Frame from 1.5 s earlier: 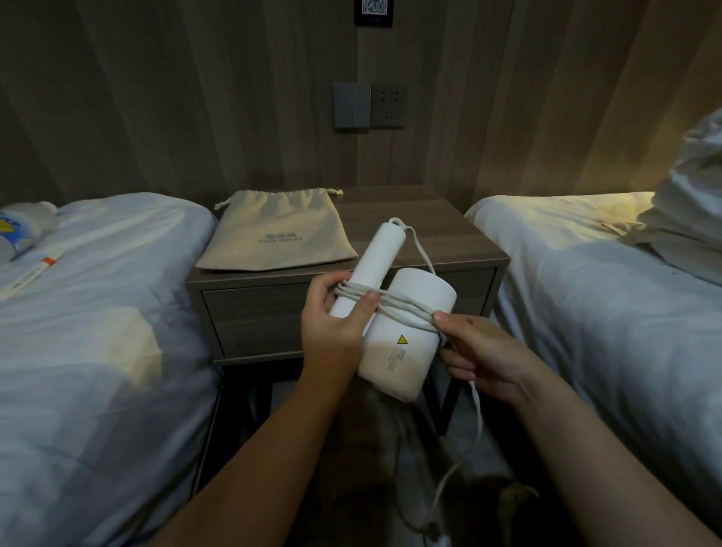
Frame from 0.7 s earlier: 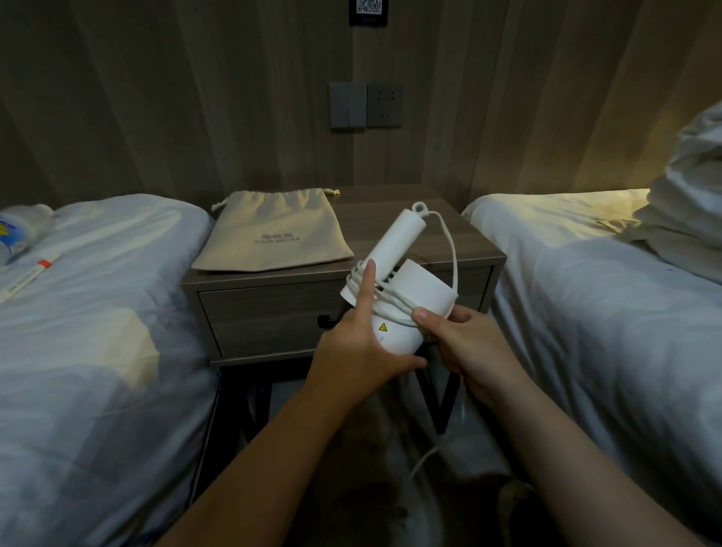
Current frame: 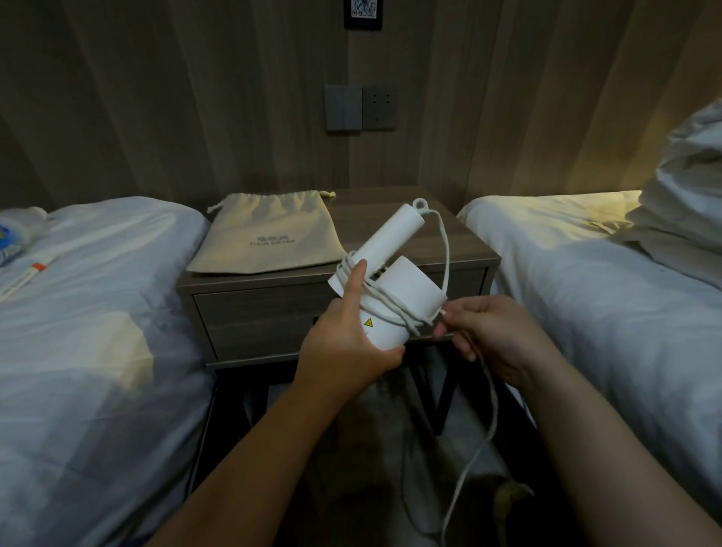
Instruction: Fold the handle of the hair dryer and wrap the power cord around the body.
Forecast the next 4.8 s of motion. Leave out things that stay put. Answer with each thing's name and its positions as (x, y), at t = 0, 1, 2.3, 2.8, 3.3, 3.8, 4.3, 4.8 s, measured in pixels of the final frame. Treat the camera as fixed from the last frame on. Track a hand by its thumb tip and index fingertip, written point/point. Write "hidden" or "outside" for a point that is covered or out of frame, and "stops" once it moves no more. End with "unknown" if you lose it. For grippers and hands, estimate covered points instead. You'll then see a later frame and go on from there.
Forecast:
white hair dryer with cord: (384, 289) (382, 294) (370, 277) (359, 274) (417, 341) (426, 355) (439, 367) (445, 366)
left hand: (408, 345)/(363, 252) (401, 330)/(350, 273) (388, 331)/(347, 243) (355, 330)/(345, 249) (385, 392)/(411, 308) (387, 401)/(425, 323) (404, 412)/(442, 348) (398, 417)/(437, 348)
right hand: (440, 314)/(434, 324) (404, 327)/(414, 304) (436, 327)/(440, 349) (445, 352)/(442, 369) (431, 348)/(469, 336) (465, 319)/(477, 315) (451, 321)/(492, 317) (499, 319)/(499, 316)

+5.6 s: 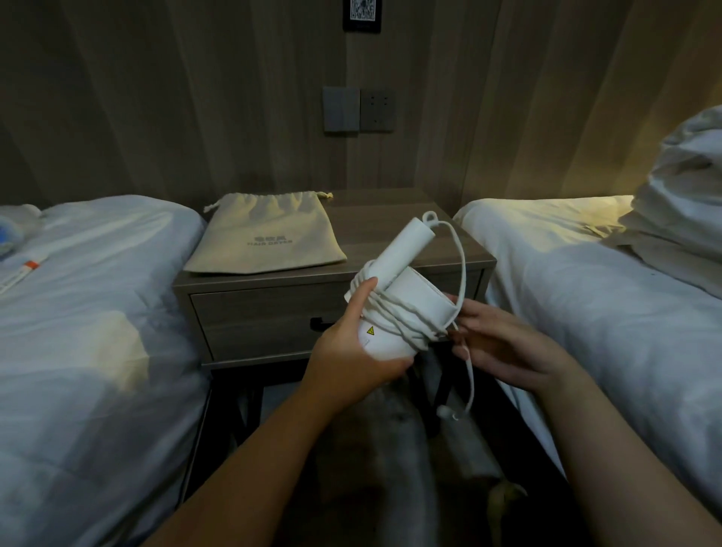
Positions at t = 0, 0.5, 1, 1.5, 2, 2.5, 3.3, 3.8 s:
white hair dryer with cord: (398, 298) (395, 296) (367, 281) (368, 287) (383, 303) (404, 329) stops
left hand: (410, 359)/(380, 274) (411, 355)/(374, 274) (388, 332)/(346, 261) (380, 343)/(356, 266) (372, 355)/(373, 286) (392, 377)/(395, 303) (396, 385)/(399, 295) (394, 386)/(397, 292)
right hand: (463, 330)/(429, 299) (412, 316)/(403, 318) (423, 319)/(425, 340) (423, 342)/(430, 363) (427, 355)/(422, 362) (429, 323)/(441, 326) (416, 322)/(419, 300) (426, 389)/(401, 304)

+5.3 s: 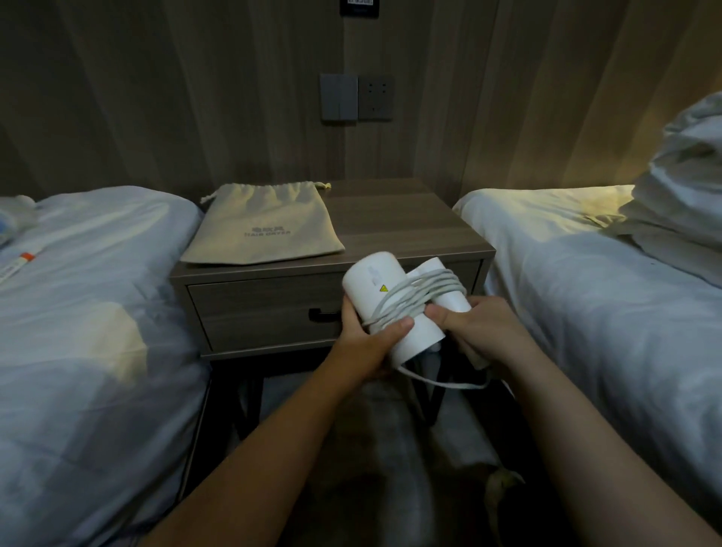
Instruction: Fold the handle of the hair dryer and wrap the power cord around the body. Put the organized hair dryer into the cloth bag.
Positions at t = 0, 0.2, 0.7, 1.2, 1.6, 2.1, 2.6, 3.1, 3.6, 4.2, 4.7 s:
white hair dryer with cord: (403, 303) (390, 303) (397, 257) (390, 169) (387, 179) (386, 180) (422, 140) (405, 167) (406, 177) (361, 206) (355, 214)
beige drawstring cloth bag: (265, 224) (265, 224) (265, 224) (265, 224) (265, 224) (260, 216) (304, 190) (312, 198) (300, 189) (271, 166) (285, 145)
left hand: (415, 323)/(367, 287) (393, 312)/(363, 291) (409, 253)/(373, 237) (315, 207)/(317, 197) (328, 196)/(316, 195) (313, 202)/(312, 204) (327, 191)/(332, 185) (301, 216)/(299, 226) (345, 224)/(332, 232) (333, 164)/(325, 175) (365, 145)/(356, 162)
right hand: (424, 305)/(441, 319) (414, 307)/(426, 324) (418, 260)/(427, 281) (401, 160)/(401, 204) (396, 178)/(395, 212) (398, 181)/(398, 212) (434, 131)/(432, 177) (418, 165)/(416, 196) (423, 174)/(418, 204) (378, 196)/(396, 221) (357, 198)/(386, 213)

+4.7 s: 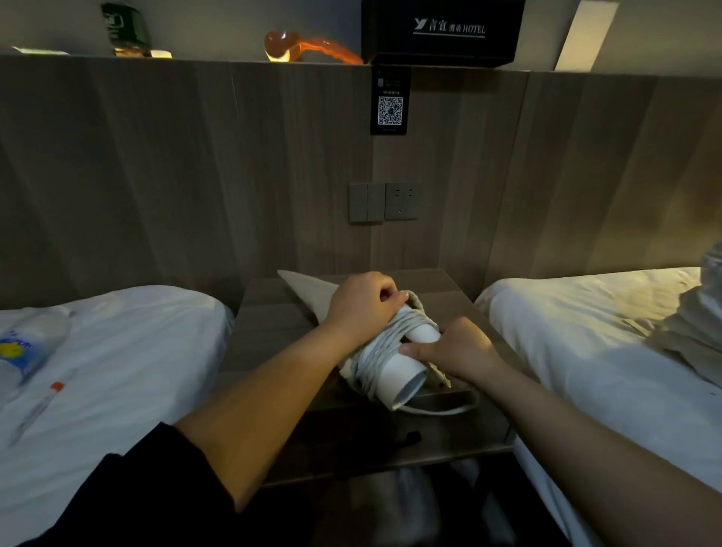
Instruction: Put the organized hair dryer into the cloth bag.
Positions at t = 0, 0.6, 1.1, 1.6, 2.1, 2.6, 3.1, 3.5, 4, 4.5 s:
white hair dryer with cord: (395, 358) (414, 338) (420, 341) (419, 355) (420, 353) (422, 359) (439, 365) (438, 365) (433, 365) (428, 354)
beige drawstring cloth bag: (329, 307) (358, 307) (363, 310) (354, 316) (371, 316) (372, 320) (368, 322) (379, 318) (392, 318) (415, 315)
left hand: (406, 289)/(395, 302) (370, 324)/(365, 320) (395, 340)/(389, 312) (415, 303)/(415, 311) (414, 348)/(418, 319) (405, 353)/(402, 314) (437, 388)/(439, 319) (434, 382)/(434, 325) (430, 380)/(424, 328) (429, 361)/(415, 315)
right hand: (397, 343)/(426, 355) (415, 321)/(436, 345) (420, 320)/(436, 347) (424, 342)/(437, 350) (426, 335)/(423, 343) (450, 351)/(442, 355) (456, 347)/(451, 338) (456, 354)/(455, 355) (454, 359)/(453, 356) (461, 360)/(456, 359)

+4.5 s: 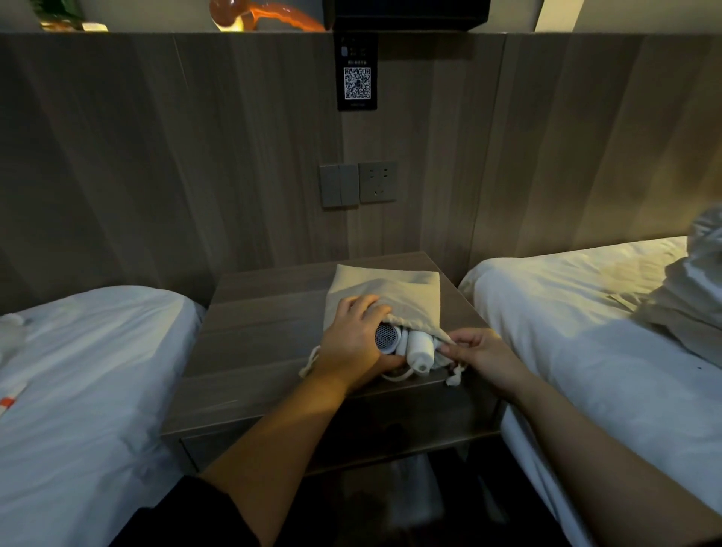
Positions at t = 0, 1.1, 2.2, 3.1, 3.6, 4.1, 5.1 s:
beige drawstring cloth bag: (386, 305) (380, 309) (368, 276) (371, 271) (360, 298) (361, 300) (360, 287)
left hand: (405, 351)/(390, 303) (339, 348)/(336, 354) (303, 199)/(303, 235) (239, 153)/(243, 172) (291, 169)/(295, 191) (266, 203)/(274, 223) (319, 167)/(315, 200)
right hand: (439, 348)/(434, 347) (425, 354)/(441, 338) (443, 202)/(442, 233) (510, 126)/(505, 151) (423, 181)/(419, 154) (376, 229)/(372, 234) (408, 193)/(422, 208)

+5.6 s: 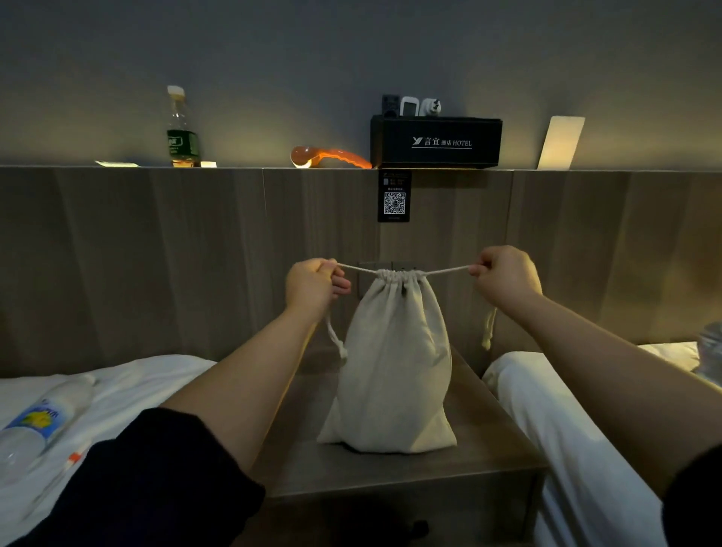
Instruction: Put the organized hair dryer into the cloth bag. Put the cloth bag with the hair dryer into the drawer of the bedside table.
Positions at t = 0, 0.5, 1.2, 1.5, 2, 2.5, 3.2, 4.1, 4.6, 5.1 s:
beige drawstring cloth bag: (395, 367) (406, 364) (410, 394) (407, 384) (396, 383) (382, 410) (406, 441) outside outside (478, 510)
wooden bedside table drawer: (384, 515) (384, 515) (384, 515) (384, 515) (384, 515) (384, 515) (384, 515) outside outside outside
left hand: (330, 261)/(343, 276) (336, 273)/(350, 287) (371, 316)/(377, 333) (392, 301)/(391, 292) (373, 320)/(383, 329) (360, 361)/(351, 330) (393, 381)/(400, 383) (391, 535)/(386, 515) (376, 538)/(386, 517) (357, 489)/(377, 519)
right hand: (471, 263)/(470, 273) (473, 267)/(459, 274) (437, 355)/(436, 354) (425, 314)/(416, 309) (408, 320)/(414, 317) (410, 430)/(394, 353) (417, 388)/(427, 398) (520, 507)/(546, 524) (515, 526)/outside (537, 442)/(541, 472)

